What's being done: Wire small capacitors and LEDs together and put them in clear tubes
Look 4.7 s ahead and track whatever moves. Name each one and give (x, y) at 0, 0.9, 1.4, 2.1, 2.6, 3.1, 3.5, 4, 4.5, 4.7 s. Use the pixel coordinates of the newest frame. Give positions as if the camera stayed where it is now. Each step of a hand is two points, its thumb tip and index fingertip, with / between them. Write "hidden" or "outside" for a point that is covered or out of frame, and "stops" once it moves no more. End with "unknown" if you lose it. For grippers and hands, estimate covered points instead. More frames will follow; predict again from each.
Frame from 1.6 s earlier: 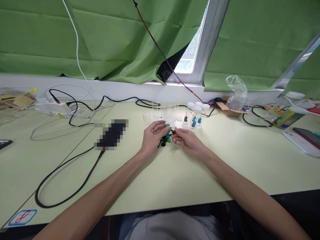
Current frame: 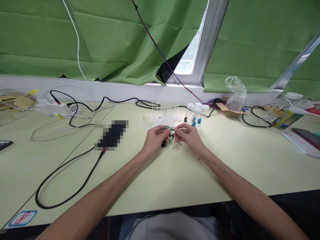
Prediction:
right hand: (174, 129)/(176, 132) (176, 124)/(177, 136) (178, 123)/(178, 138) (172, 132)/(175, 133) (173, 136)/(174, 137) (173, 137)/(176, 133) (172, 135)/(173, 134) (174, 129)/(173, 129) (175, 126)/(178, 130) (172, 132)/(177, 129)

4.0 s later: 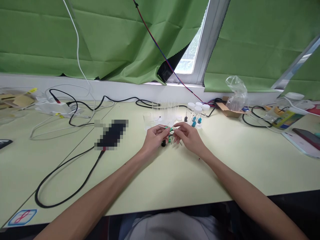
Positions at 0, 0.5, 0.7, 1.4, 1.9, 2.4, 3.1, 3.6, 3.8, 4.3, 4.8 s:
right hand: (174, 129)/(173, 129) (175, 126)/(178, 130) (172, 131)/(177, 129) (175, 127)/(177, 137) (172, 128)/(175, 130) (172, 133)/(176, 126) stops

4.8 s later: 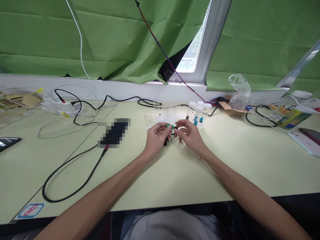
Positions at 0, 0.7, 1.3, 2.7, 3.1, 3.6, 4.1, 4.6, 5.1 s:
right hand: (174, 130)/(176, 125) (175, 129)/(177, 123) (176, 128)/(177, 125) (176, 129)/(176, 124) (178, 125)/(177, 126) (178, 125)/(177, 126) (178, 124)/(177, 126) (176, 128)/(175, 125) (175, 131)/(173, 127)

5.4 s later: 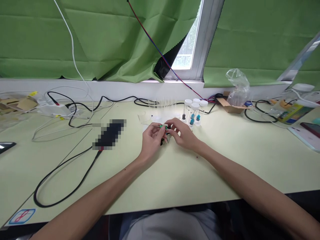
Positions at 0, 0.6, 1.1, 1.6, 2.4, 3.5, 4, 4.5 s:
small green capacitor with wire leads: (163, 127) (166, 129) stops

